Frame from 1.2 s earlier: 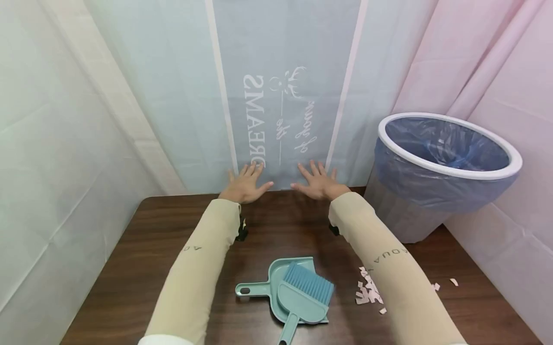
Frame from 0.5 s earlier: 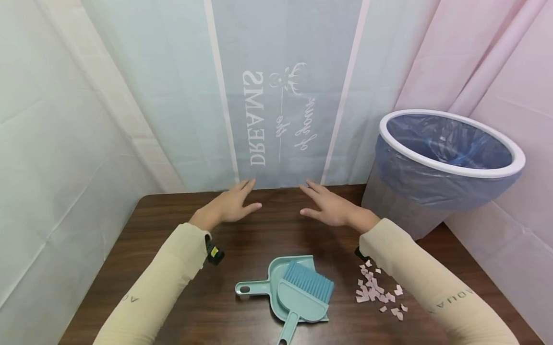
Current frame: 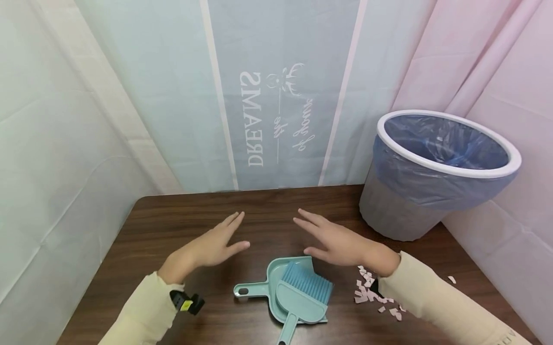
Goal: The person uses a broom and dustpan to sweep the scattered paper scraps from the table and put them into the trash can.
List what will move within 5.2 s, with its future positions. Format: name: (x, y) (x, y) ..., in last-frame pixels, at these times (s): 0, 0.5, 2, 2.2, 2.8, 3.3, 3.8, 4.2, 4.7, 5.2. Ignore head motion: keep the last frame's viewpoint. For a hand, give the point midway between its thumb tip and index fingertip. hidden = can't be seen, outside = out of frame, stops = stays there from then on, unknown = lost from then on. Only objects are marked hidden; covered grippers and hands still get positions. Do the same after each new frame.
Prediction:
teal hand brush: (302, 297) (302, 297) (303, 285) (298, 279) (313, 261) (315, 258) (321, 252) (342, 248) (357, 266) (376, 261)
left hand: (249, 229) (255, 274) (269, 292) stops
right hand: (302, 236) (287, 300) (287, 327) (294, 308) (315, 251) (323, 248) (331, 241) (351, 233) (368, 250) (384, 243)

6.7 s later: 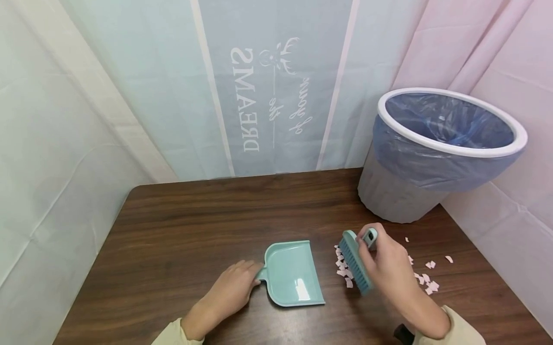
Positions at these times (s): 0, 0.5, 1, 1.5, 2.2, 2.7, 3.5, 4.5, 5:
teal hand brush: (356, 259) (353, 232) (349, 246) (362, 254) (355, 265) (362, 240) (361, 249) (357, 247) (339, 252)
pile of pink paper scraps: (344, 268) (349, 267) (349, 268) (349, 277) (334, 259) (344, 261) (345, 262) (337, 262) (330, 263)
right hand: (368, 240) (363, 225) (359, 241) (376, 244) (365, 251) (377, 220) (369, 235) (364, 231) (344, 235)

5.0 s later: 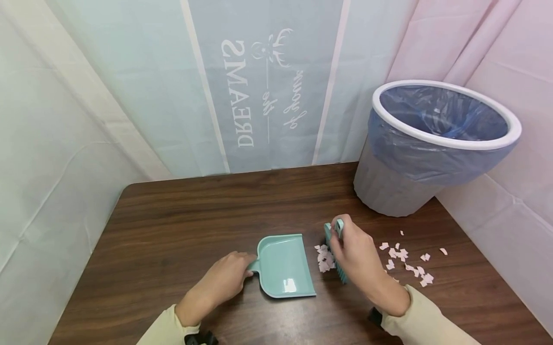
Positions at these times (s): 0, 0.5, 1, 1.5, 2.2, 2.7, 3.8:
teal hand brush: (334, 248) (316, 253) (305, 257) (314, 245) (312, 249) (313, 244) (321, 240)
pile of pink paper scraps: (325, 259) (310, 265) (296, 269) (293, 274) (293, 273) (294, 274) (287, 273)
right hand: (339, 231) (321, 235) (312, 237) (327, 224) (323, 230) (329, 223) (334, 217)

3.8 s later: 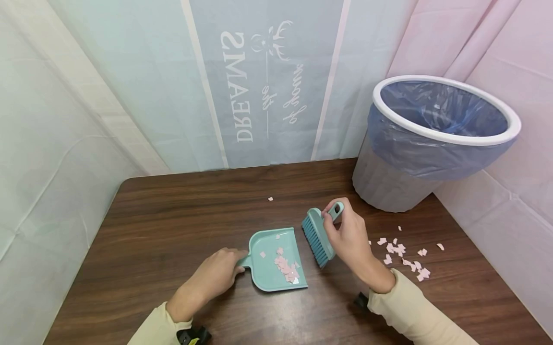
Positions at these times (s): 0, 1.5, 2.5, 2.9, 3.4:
teal plastic dustpan: (274, 260) (274, 259) (288, 234) (305, 188) (339, 120)
teal hand brush: (320, 236) (389, 252) (398, 254) stops
pile of pink paper scraps: (286, 267) (286, 267) (302, 243) (319, 198) (356, 130)
left hand: (248, 268) (249, 262) (264, 235) (276, 186) (301, 118)
right hand: (333, 212) (413, 229) (424, 230) stops

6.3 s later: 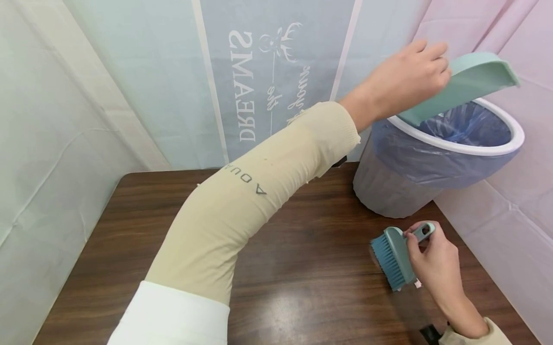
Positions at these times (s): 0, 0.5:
teal plastic dustpan: (461, 84) (449, 72)
left hand: (445, 65) (425, 54)

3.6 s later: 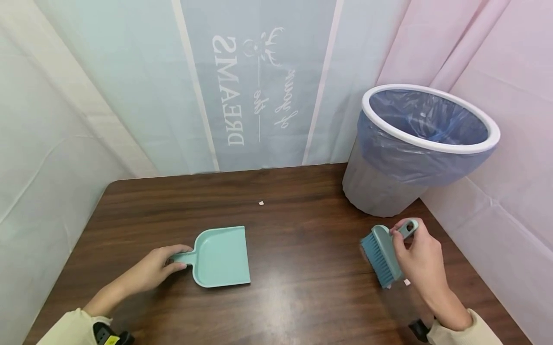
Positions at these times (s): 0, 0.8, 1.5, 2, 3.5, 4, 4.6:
teal hand brush: (384, 254) (397, 246) (396, 253) (380, 249) (313, 243) (295, 241) (292, 205)
pile of pink paper scraps: hidden (376, 257) (378, 257) (374, 256) (305, 250) (284, 250) (285, 249)
right hand: (404, 231) (420, 222) (407, 235) (384, 237) (319, 223) (301, 218) (297, 193)

